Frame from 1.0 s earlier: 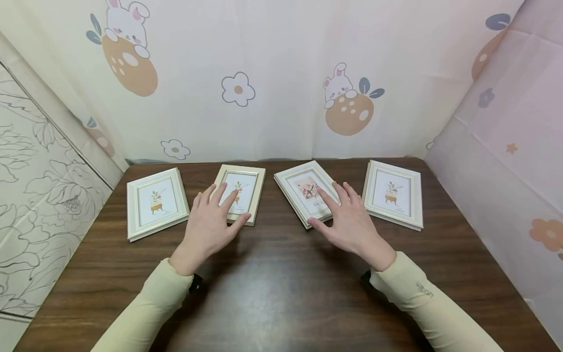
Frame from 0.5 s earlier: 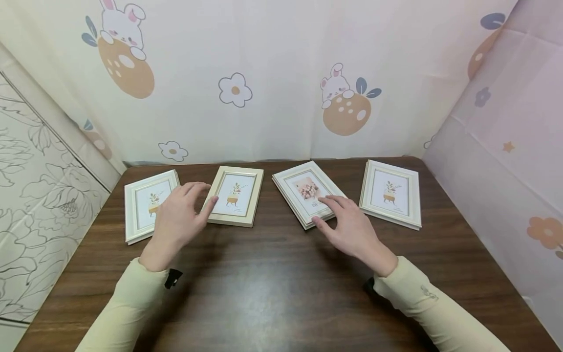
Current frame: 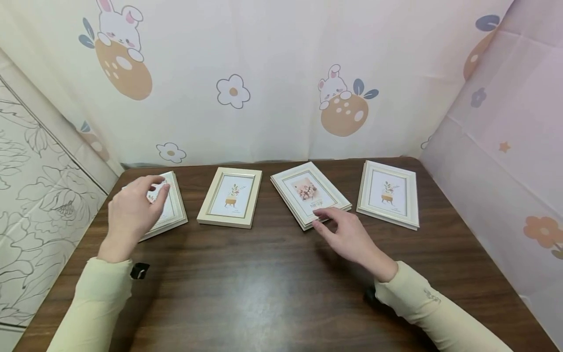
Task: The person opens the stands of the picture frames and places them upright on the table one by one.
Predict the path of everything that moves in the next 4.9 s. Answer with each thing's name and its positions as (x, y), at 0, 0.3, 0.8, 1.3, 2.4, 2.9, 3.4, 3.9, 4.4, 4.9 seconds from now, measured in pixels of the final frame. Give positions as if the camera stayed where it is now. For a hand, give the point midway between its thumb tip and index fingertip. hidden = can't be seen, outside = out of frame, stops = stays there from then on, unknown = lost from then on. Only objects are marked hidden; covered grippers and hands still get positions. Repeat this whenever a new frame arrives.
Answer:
white picture frame with potted plant print: (156, 205) (156, 205) (156, 205) (156, 205) (154, 208) (154, 208) (152, 207) (150, 201) (148, 198) (148, 192)
left hand: (171, 182) (148, 180) (135, 183) (130, 180) (131, 192) (129, 192) (127, 188) (125, 172) (125, 164) (122, 154)
right hand: (322, 218) (318, 226) (313, 233) (311, 235) (318, 238) (317, 238) (321, 236) (323, 230) (329, 221) (333, 220)

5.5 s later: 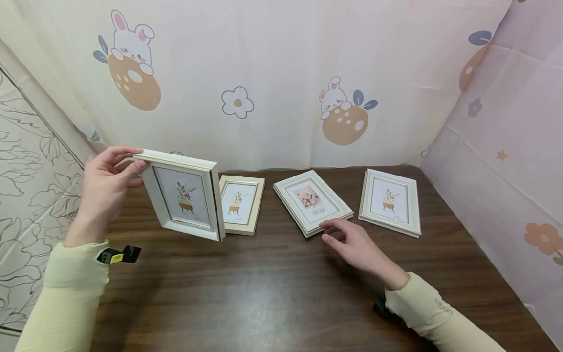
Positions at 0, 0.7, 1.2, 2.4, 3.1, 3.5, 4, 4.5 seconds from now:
white picture frame with potted plant print: (182, 196) (216, 213) (234, 226) (240, 237) (234, 242) (229, 244) (232, 245) (218, 236)
left hand: (150, 155) (193, 165) (215, 170) (228, 173) (225, 176) (222, 179) (223, 182) (202, 178)
right hand: (330, 232) (316, 244) (294, 247) (269, 235) (277, 237) (280, 237) (281, 239) (294, 236)

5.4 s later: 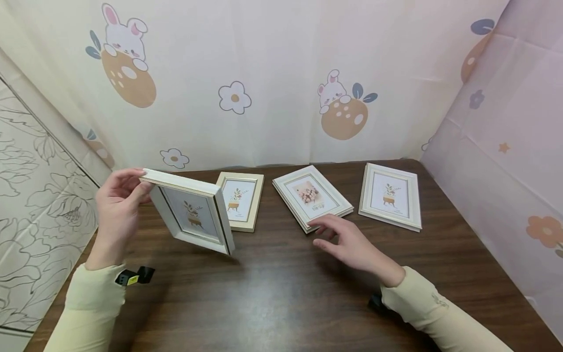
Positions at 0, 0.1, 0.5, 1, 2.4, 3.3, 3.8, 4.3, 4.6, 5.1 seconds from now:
white picture frame with potted plant print: (191, 212) (185, 206) (166, 196) (148, 189) stops
left hand: (154, 176) (148, 174) (124, 171) (102, 166) (104, 168) (169, 165) (218, 168) (230, 171) (234, 173) (235, 177)
right hand: (320, 234) (322, 233) (326, 231) (328, 229) (331, 229) (354, 201) (356, 204) (351, 215) stops

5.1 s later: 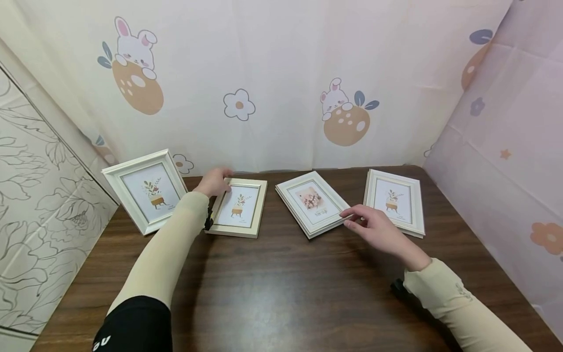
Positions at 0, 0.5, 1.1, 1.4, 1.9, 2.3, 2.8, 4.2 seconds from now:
cream picture frame with potted plant print: (238, 206) (237, 206) (237, 204) (235, 205) (229, 209) (227, 212) (232, 217) (248, 250)
left hand: (239, 181) (238, 175) (233, 170) (227, 170) (215, 175) (207, 180) (207, 182) (224, 195)
right hand: (352, 221) (353, 220) (351, 216) (349, 217) (348, 221) (341, 231) (331, 244) (293, 252)

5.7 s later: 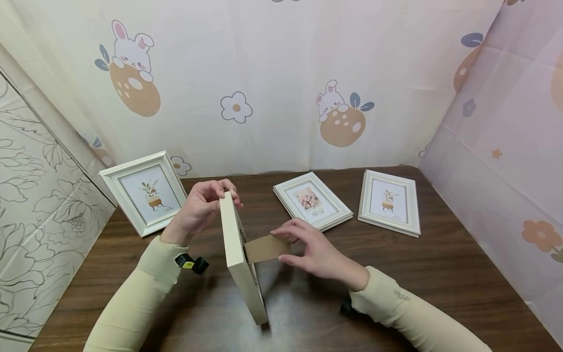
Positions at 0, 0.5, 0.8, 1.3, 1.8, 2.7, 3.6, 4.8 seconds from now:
cream picture frame with potted plant print: (244, 260) (246, 259) (247, 259) (246, 241) (241, 213) (233, 186) stops
left hand: (230, 202) (231, 204) (231, 203) (224, 191) (215, 175) (210, 159) (212, 159) (224, 181)
right hand: (283, 248) (284, 246) (286, 246) (300, 243) (315, 236) (329, 232) (331, 234) (344, 204)

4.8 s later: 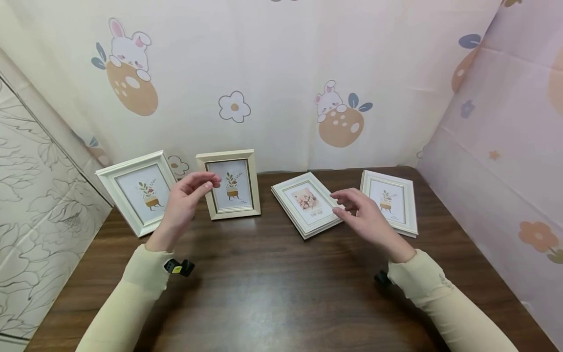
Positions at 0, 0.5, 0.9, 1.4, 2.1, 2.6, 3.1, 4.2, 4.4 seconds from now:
white picture frame with pink bouquet print: (309, 204) (309, 204) (309, 204) (309, 204) (309, 204) (309, 204) (311, 203) (319, 193) (321, 192)
left hand: (222, 180) (246, 208) (254, 225) (251, 235) (231, 216) (233, 220) (235, 224) (235, 229) (231, 224)
right hand: (342, 203) (345, 191) (336, 180) (327, 171) (324, 179) (328, 183) (332, 178) (348, 158) (353, 157)

